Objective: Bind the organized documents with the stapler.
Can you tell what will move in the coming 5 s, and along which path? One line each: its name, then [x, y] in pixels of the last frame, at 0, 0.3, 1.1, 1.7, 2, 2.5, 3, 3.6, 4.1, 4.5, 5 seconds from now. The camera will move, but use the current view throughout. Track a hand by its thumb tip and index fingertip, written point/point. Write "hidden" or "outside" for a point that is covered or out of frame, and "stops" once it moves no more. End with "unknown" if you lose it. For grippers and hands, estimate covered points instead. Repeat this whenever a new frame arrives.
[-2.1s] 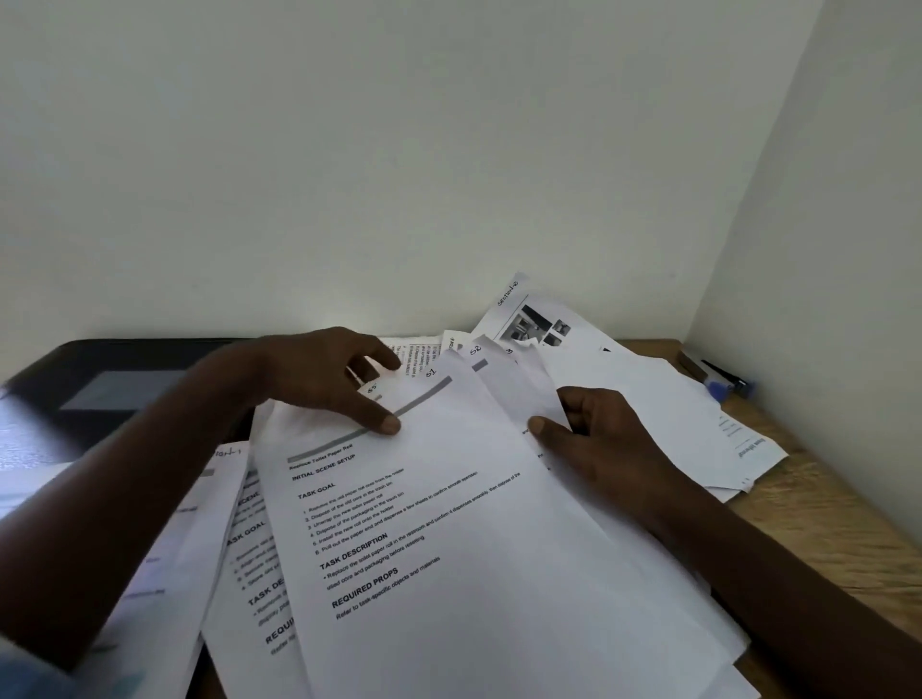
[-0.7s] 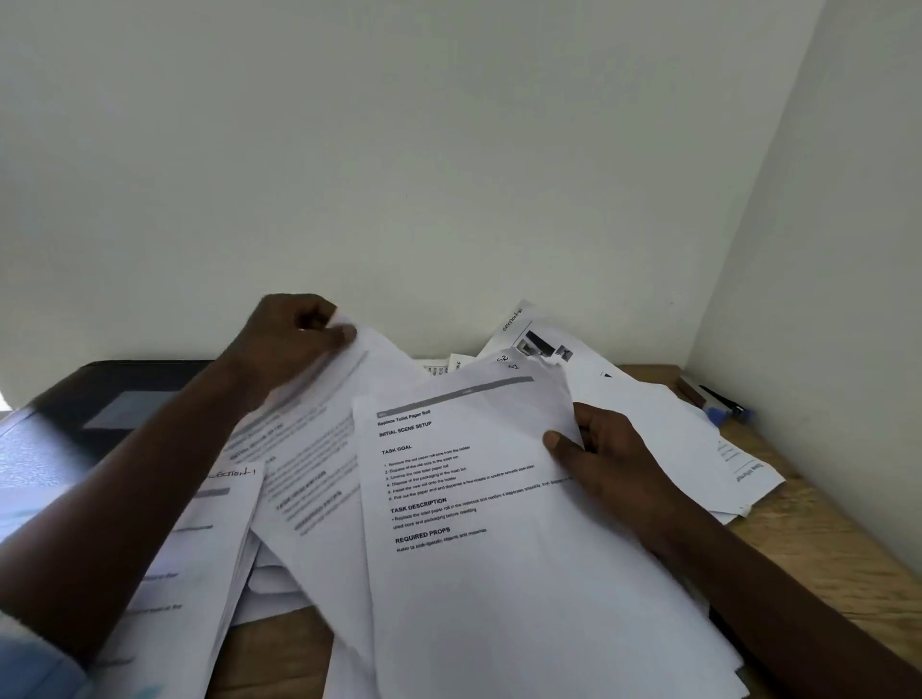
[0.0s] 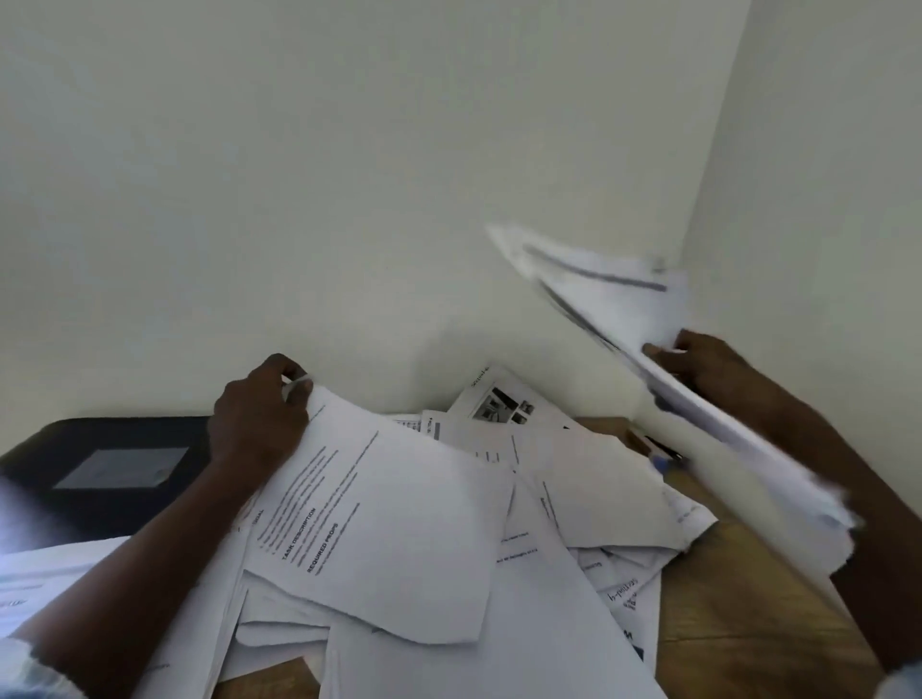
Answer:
stack of printed task sheets: [677, 382] [516, 567] [446, 589] [394, 614] [390, 614] [378, 629] [376, 626] [389, 625] [440, 575] [507, 343] [492, 373]
single printed task sheet: [382, 519] [313, 459] hidden hidden hidden hidden hidden hidden hidden hidden hidden
single printed task sheet: [519, 634] hidden hidden [557, 602] [558, 599] [574, 621] [549, 598] [585, 616] hidden hidden hidden
left hand: [307, 377]/[304, 379] [344, 400]/[355, 389] [359, 459]/[378, 446] [384, 465]/[414, 477] [403, 467]/[426, 472] [393, 488]/[409, 482] [396, 485]/[425, 455] [439, 491]/[443, 477] [439, 423]/[420, 392] [425, 341]/[388, 303] [433, 350]/[410, 325]
right hand: [615, 359]/[631, 361] [481, 436]/[476, 434] [479, 422]/[485, 441] [503, 496]/[512, 478] [513, 479]/[522, 483] [508, 459]/[476, 498] [487, 506]/[507, 513] [499, 505]/[524, 507] [486, 505]/[498, 491] [598, 330]/[592, 324] [562, 373]/[586, 357]

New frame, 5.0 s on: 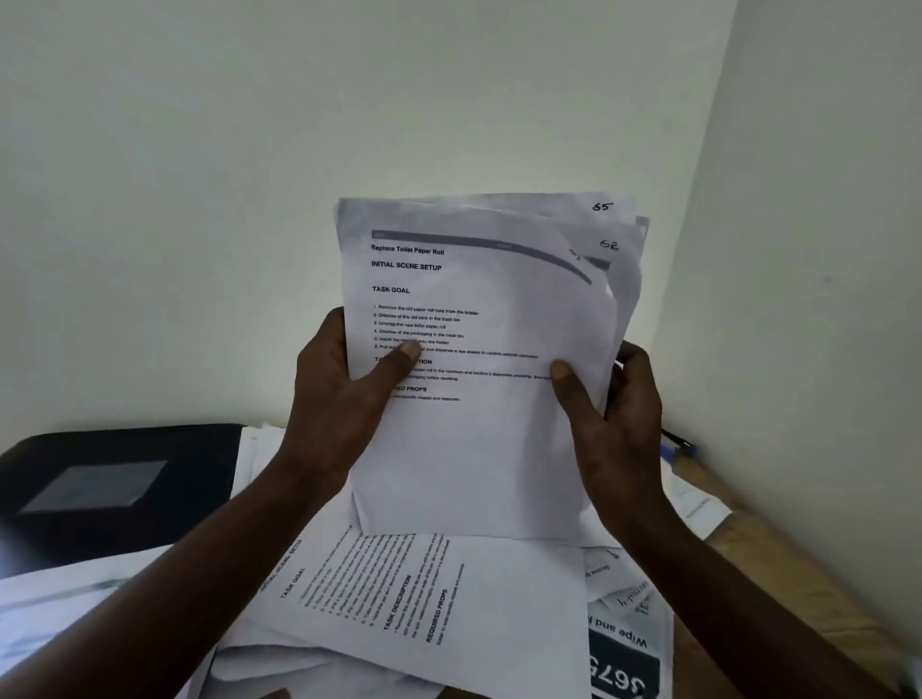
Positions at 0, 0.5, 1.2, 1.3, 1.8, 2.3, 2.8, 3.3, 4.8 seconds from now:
stack of printed task sheets: [483, 368] [484, 370] [561, 330] [566, 346] [495, 369] [496, 374] [478, 393] [496, 393] [531, 603]
left hand: [417, 345]/[391, 319] [406, 359]/[401, 344] [472, 425]/[439, 389] [494, 443]/[473, 404] [394, 382]/[403, 360] [381, 373]/[375, 348] [369, 381]/[368, 357] [387, 376]/[387, 353] [586, 470]/[583, 473]
right hand: [559, 365]/[585, 345] [563, 388]/[565, 383] [581, 402]/[590, 397] [569, 420]/[581, 407] [602, 365]/[649, 339] [619, 378]/[627, 361] [594, 432]/[613, 401] [636, 326]/[630, 348] [641, 469]/[642, 469]

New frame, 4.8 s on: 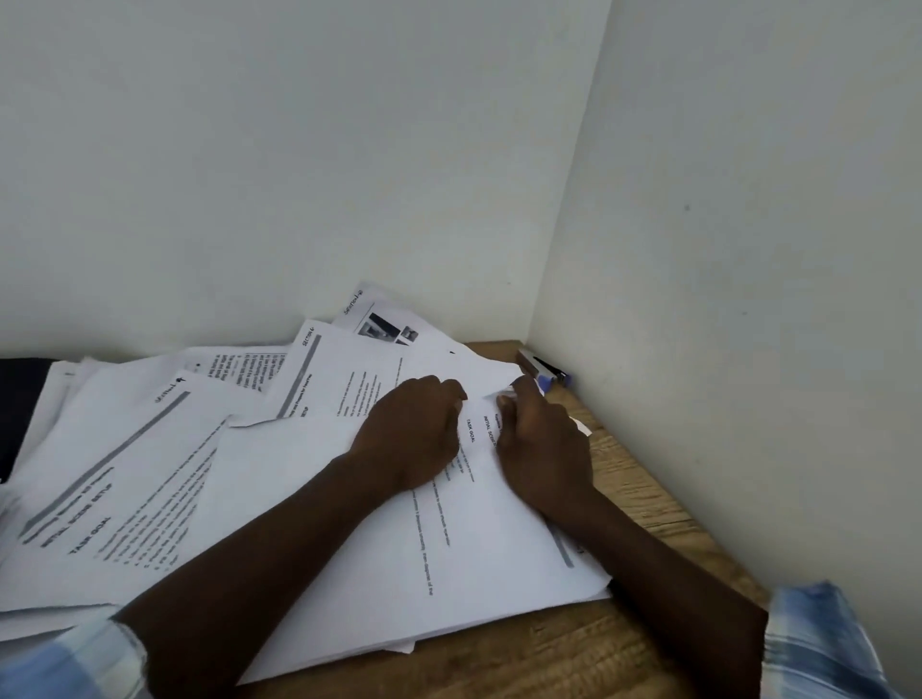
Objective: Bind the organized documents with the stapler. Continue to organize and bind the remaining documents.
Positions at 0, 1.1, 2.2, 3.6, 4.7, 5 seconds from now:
stack of printed task sheets: [396, 526] [382, 522] [385, 509] [382, 524] [345, 503] [328, 495]
blue stapler: [542, 370] [522, 331] [475, 353] [469, 327] [509, 346] [509, 346]
left hand: [459, 397]/[458, 401] [508, 333]/[515, 330] [471, 364]/[485, 344] [461, 346]/[470, 316] [486, 348]/[476, 358] [372, 336]/[349, 342]
right hand: [509, 394]/[512, 395] [517, 390]/[516, 381] [513, 374]/[516, 375] [479, 387]/[486, 397] [483, 346]/[477, 363] [459, 314]/[469, 297]

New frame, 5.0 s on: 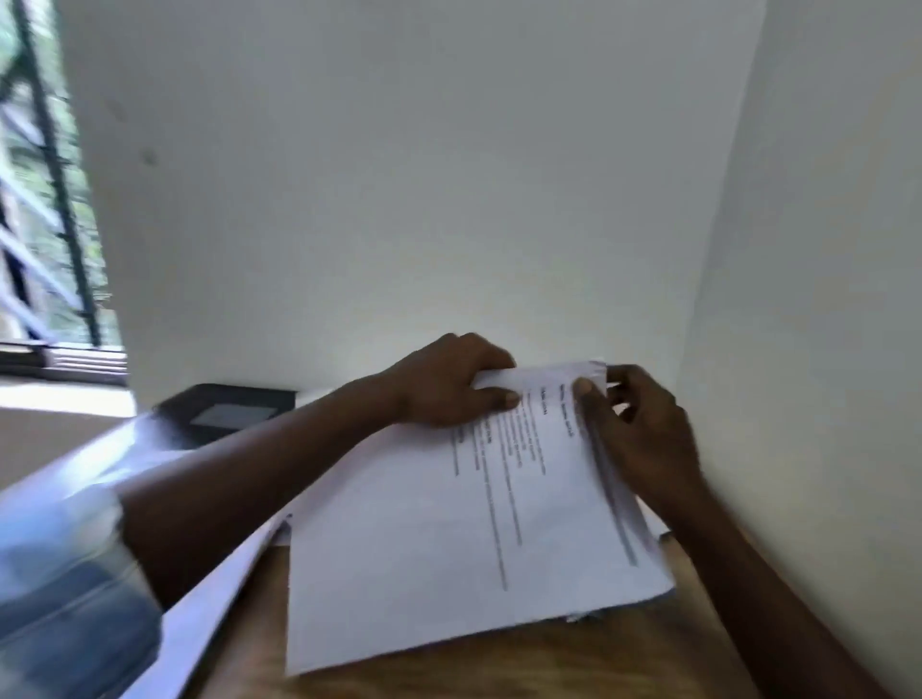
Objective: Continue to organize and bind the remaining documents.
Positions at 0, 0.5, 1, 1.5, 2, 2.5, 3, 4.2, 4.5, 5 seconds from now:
stack of printed task sheets: [468, 512] [161, 484] [119, 584] [103, 557] [147, 510] [152, 492] stops
thick pile of documents: [158, 576] [158, 576] [158, 576] [92, 645] [138, 589] [277, 431] stops
task sheet with section label: [554, 464] [554, 464] [554, 464] [554, 464] [554, 464] [554, 464] [554, 464] [484, 550] stops
task sheet with section label: [426, 510] [426, 510] [426, 510] [426, 510] [426, 510] [426, 510] [426, 510] [376, 429] [379, 428] [384, 430]
left hand: [511, 389]/[497, 391] [84, 363]/[62, 361] [63, 506]/[20, 495] outside/[17, 467] [85, 487]/[81, 449] [328, 437]/[333, 410] [385, 438]/[363, 433] [379, 457]/[385, 409] [376, 451]/[387, 402] [373, 448]/[386, 415]
right hand: [573, 381]/[583, 372] [239, 509]/[294, 451] [169, 607]/[234, 535] [194, 584]/[239, 523] [205, 580]/[231, 524] [369, 432]/[376, 391] [422, 470]/[436, 450] [455, 449]/[480, 427] [474, 454]/[490, 431] [474, 459]/[483, 451]

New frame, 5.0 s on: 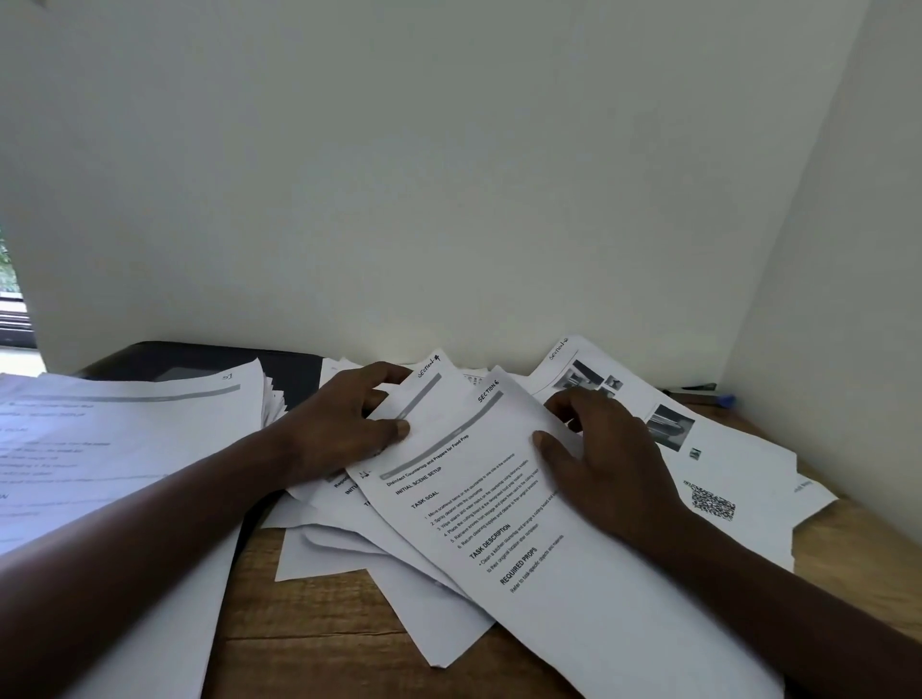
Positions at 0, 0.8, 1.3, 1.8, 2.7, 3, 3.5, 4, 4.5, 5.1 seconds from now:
task sheet with section label: [562, 545] [545, 577] [556, 568] [550, 569] [516, 593] [518, 591] [513, 600] [515, 605] [510, 615] [507, 612]
sheet with photos and QR code: [674, 435] [674, 435] [674, 435] [674, 435] [740, 387] [749, 406] [799, 494] stops
oil bottle refill sheet: hidden hidden hidden hidden [535, 427] [538, 425] [533, 402] [662, 355] [671, 407] [673, 435]
left hand: [405, 425]/[419, 381] [388, 431]/[412, 426] [422, 423]/[428, 408] [423, 428]/[435, 405] [406, 463]/[420, 468] [413, 462]/[423, 464] [424, 462]/[442, 463] [426, 465]/[428, 464] [426, 472]/[433, 469] [427, 467]/[437, 466]
right hand: [544, 436]/[550, 425] [515, 445]/[536, 450] [527, 440]/[530, 419] [529, 422]/[565, 448] [600, 420]/[640, 448] [578, 410]/[627, 450] [615, 395]/[626, 402] [845, 393]/[831, 374] [853, 437]/[849, 410] [845, 385]/[825, 392]

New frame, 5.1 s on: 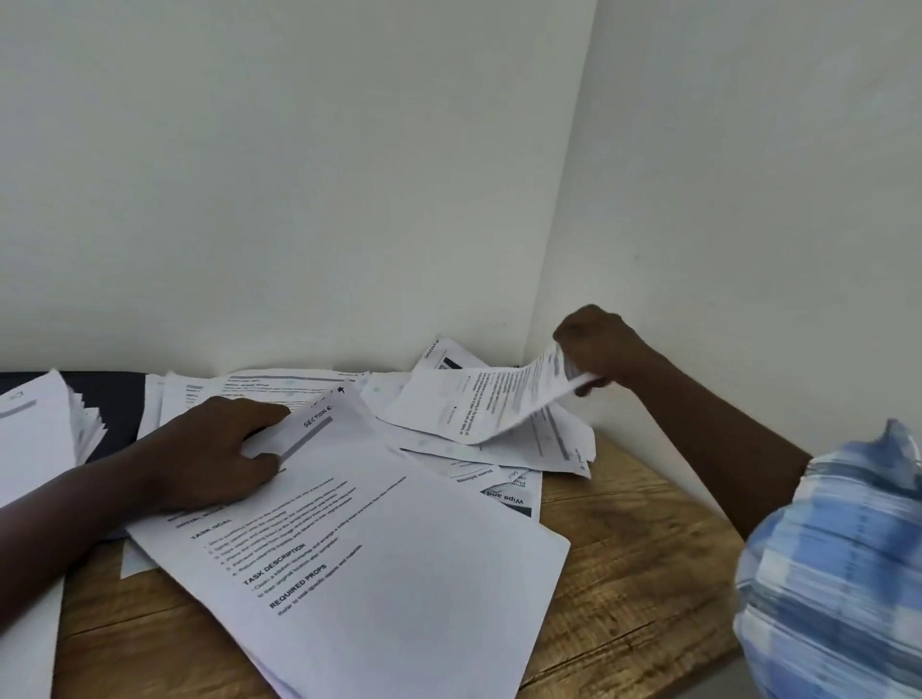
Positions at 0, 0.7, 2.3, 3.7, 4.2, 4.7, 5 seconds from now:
task sheet with section label: [360, 555] [367, 555] [409, 595] [377, 540] [394, 528] [418, 507] [426, 504]
sheet with blue spots: hidden hidden [359, 418] [508, 443] [508, 410] [518, 413] [503, 405]
left hand: [279, 455]/[289, 453] [287, 458]/[295, 451] [269, 440]/[282, 432] [270, 451]/[298, 440] [276, 437]/[305, 425] [302, 399]/[310, 378] [311, 409]/[307, 391]
right hand: [575, 349]/[568, 356] [572, 387]/[583, 376] [438, 386]/[439, 414] [549, 392]/[522, 389] [548, 352]/[517, 353] [430, 346]/[458, 385] [442, 357]/[461, 381]

